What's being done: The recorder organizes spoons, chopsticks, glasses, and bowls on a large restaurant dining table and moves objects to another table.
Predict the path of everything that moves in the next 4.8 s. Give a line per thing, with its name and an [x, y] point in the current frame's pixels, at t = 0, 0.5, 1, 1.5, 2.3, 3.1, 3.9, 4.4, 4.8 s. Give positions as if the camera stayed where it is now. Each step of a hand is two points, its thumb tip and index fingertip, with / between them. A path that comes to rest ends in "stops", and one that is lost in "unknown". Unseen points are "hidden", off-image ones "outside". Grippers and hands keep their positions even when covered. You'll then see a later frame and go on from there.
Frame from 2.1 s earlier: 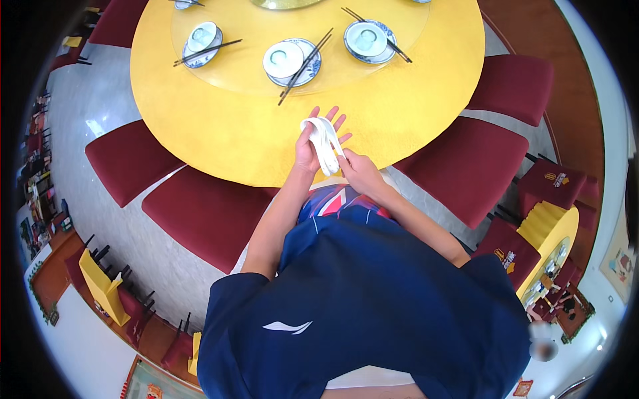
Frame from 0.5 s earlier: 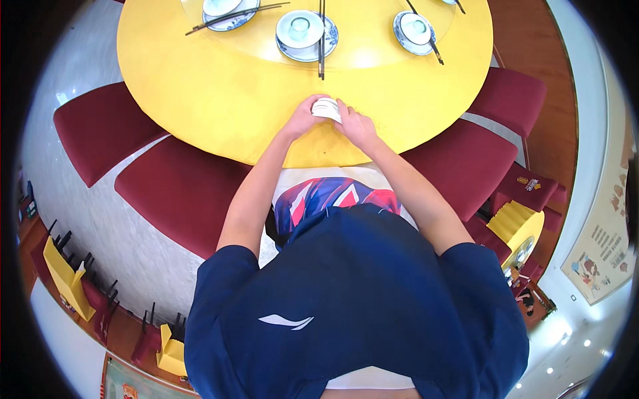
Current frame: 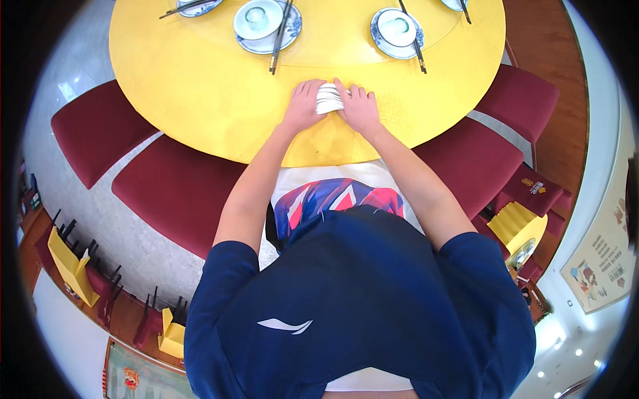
bundle of black chopsticks: [412, 35] [412, 35] [412, 35] [383, 36] [385, 152] [388, 163] [540, 236] [392, 202] [401, 194]
pair of black chopsticks: [465, 11] [465, 11] [465, 11] [465, 11] [465, 11] [417, 75] hidden hidden hidden
glass lazy susan: [315, 15] [315, 15] [315, 15] [315, 15] [315, 15] [315, 15] outside outside outside
left hand: [325, 108]/[324, 84] [308, 96]/[311, 79] [308, 111]/[308, 86] [318, 112]/[311, 81] [325, 96]/[334, 106] [325, 98]/[340, 97] [335, 124]/[340, 135] [289, 165]/[302, 155] [295, 164]/[310, 151]
right hand: [341, 109]/[338, 81] [330, 108]/[336, 89] [324, 114]/[326, 95] [330, 72]/[331, 76] [329, 162]/[331, 162] [376, 96]/[368, 102] [419, 43]/[416, 48] [385, 36]/[381, 40] [356, 57]/[353, 58]

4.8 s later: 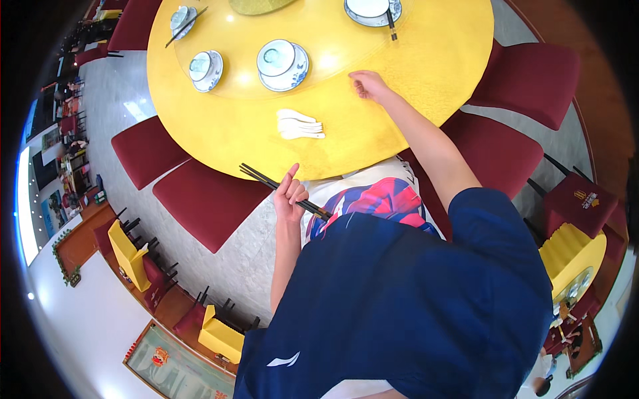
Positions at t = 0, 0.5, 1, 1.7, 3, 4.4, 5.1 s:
bundle of black chopsticks: [286, 191] [288, 181] [320, 156] [302, 161] [318, 156] [312, 168] [317, 161]
pair of black chopsticks: [390, 20] [382, 23] [344, 119] hidden hidden hidden hidden
pair of black chopsticks: hidden hidden [406, 8] [406, 8] [352, 103] hidden hidden
glass lazy susan: [285, 22] [287, 33] [287, 33] [287, 33] [287, 33] outside outside
left hand: [285, 176]/[295, 165] [287, 165]/[298, 152] [319, 136]/[327, 123] [302, 143]/[301, 166] [320, 138]/[337, 134] [306, 157]/[313, 153] [309, 149]/[320, 145]
right hand: [350, 75]/[350, 76] [379, 55]/[371, 61] [383, 153]/[384, 164] [379, 78]/[376, 83] [387, 142]/[383, 151] [392, 45]/[393, 52] [436, 43]/[431, 44]

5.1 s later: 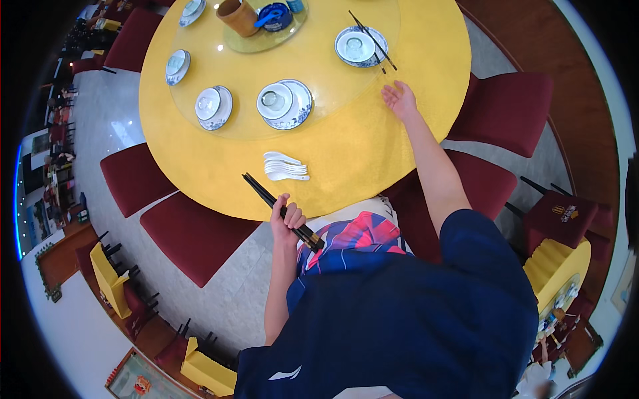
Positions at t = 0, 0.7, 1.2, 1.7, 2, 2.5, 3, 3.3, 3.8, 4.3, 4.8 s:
bundle of black chopsticks: [284, 211] [284, 210] [295, 201] [293, 207] [303, 215] [306, 214] [324, 203] [320, 211] [335, 215] [335, 221] [335, 221]
pair of black chopsticks: [372, 42] [338, 92] [296, 188] hidden hidden hidden hidden hidden hidden hidden hidden
pair of black chopsticks: hidden [375, 22] [375, 22] [375, 22] [388, 61] [385, 95] [440, 248] hidden hidden hidden hidden
glass lazy susan: [275, 40] [275, 40] [275, 40] [275, 40] [275, 40] [275, 40] [275, 40] [275, 40] [312, 68] [331, 69] [351, 72]
left hand: [277, 199]/[287, 195] [281, 198]/[289, 191] [298, 186]/[305, 173] [288, 196]/[291, 208] [309, 205]/[308, 222] [304, 203]/[322, 204] [317, 190]/[335, 185] [306, 199]/[323, 196] [337, 203]/[341, 216] [335, 207]/[337, 222] [333, 207]/[336, 220]
right hand: [398, 81]/[393, 83] [354, 124]/[356, 137] [335, 210]/[343, 222] [359, 139]/[358, 139] [393, 77]/[400, 82] [378, 109]/[375, 120] [358, 221]/[362, 218] [355, 229]/[359, 231] [409, 93]/[405, 95] [390, 105]/[389, 107] [400, 125]/[394, 122]

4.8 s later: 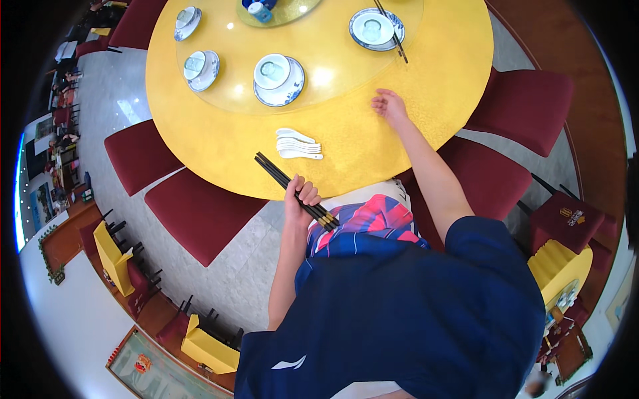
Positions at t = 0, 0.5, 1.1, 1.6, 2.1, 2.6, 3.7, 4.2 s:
bundle of black chopsticks: [297, 192] [295, 192] [299, 182] [298, 178] [305, 183] [308, 190] [333, 155] [366, 153]
pair of black chopsticks: [391, 30] [368, 36] [306, 143] hidden hidden hidden hidden hidden
pair of black chopsticks: hidden hidden [402, 17] [402, 17] [402, 17] [373, 60] hidden hidden
left hand: [295, 176]/[297, 190] [292, 177]/[295, 190] [304, 171]/[312, 163] [302, 184]/[304, 159] [321, 181]/[319, 171] [315, 180]/[322, 189] [357, 157]/[350, 164] [368, 145]/[365, 145]
right hand: [382, 93]/[376, 90] [373, 65]/[366, 72] [350, 179]/[348, 189] [339, 199]/[344, 200] [398, 97]/[398, 97] [378, 79]/[378, 90] [365, 165]/[369, 152] [343, 150]/[352, 157]

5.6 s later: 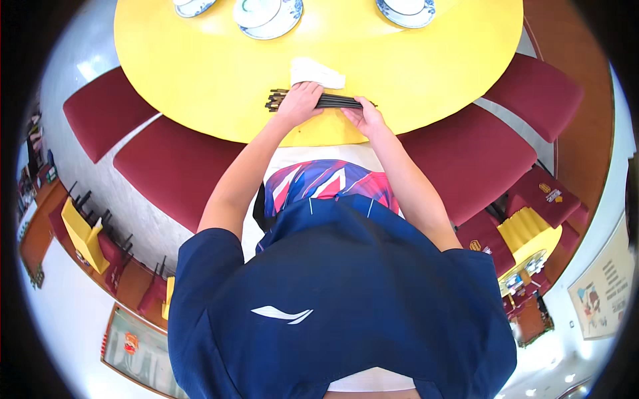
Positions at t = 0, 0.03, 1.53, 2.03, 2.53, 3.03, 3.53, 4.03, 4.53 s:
small green glass: hidden hidden [380, 20] [372, 85] [356, 62] [351, 51] stops
small green glass: hidden hidden hidden hidden hidden outside outside outside [387, 52]
glass lazy susan: [310, 10] [310, 10] [310, 10] [310, 10] outside outside outside stops
left hand: [321, 108]/[321, 94] [322, 106]/[321, 93] [332, 106]/[329, 95] [371, 97]/[360, 66] [363, 71]/[352, 48] [354, 62]/[341, 41] [349, 93]/[337, 69] [335, 107]/[326, 90] [319, 120]/[311, 104]
right hand: [355, 96]/[350, 99] [356, 95]/[351, 98] [371, 27]/[385, 11] [369, 96]/[381, 79] [422, 22]/[420, 27] [417, 18]/[416, 22] [401, 18]/[408, 12] outside [379, 59]/[390, 44]

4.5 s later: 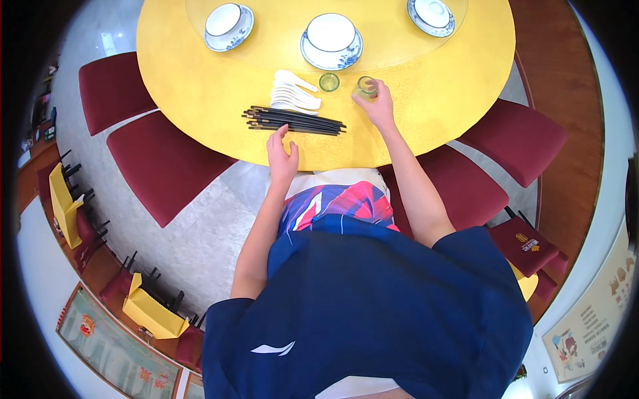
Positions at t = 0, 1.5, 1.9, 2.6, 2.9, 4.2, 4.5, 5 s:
small green glass: [366, 88] [348, 81] stops
small clear glass: [434, 10] [362, 112] [332, 106] [328, 100] stops
small gray glass: hidden [413, 21] [413, 21] [373, 33] [397, 27] [347, 99] stops
small pale green glass: hidden hidden hidden hidden [439, 9] [439, 9] [391, 25] [395, 78]
left hand: [291, 144]/[286, 128] [286, 146]/[289, 140] [284, 151]/[287, 147] [284, 151]/[287, 146] [278, 155]/[280, 150] [282, 151]/[284, 147] stops
right hand: [356, 93]/[370, 80] [353, 120]/[367, 113] [331, 113]/[340, 100] [372, 32]/[381, 18] [411, 28]/[398, 27] [389, 81]/[406, 67] [385, 27]/[402, 19] [387, 82]/[390, 75]

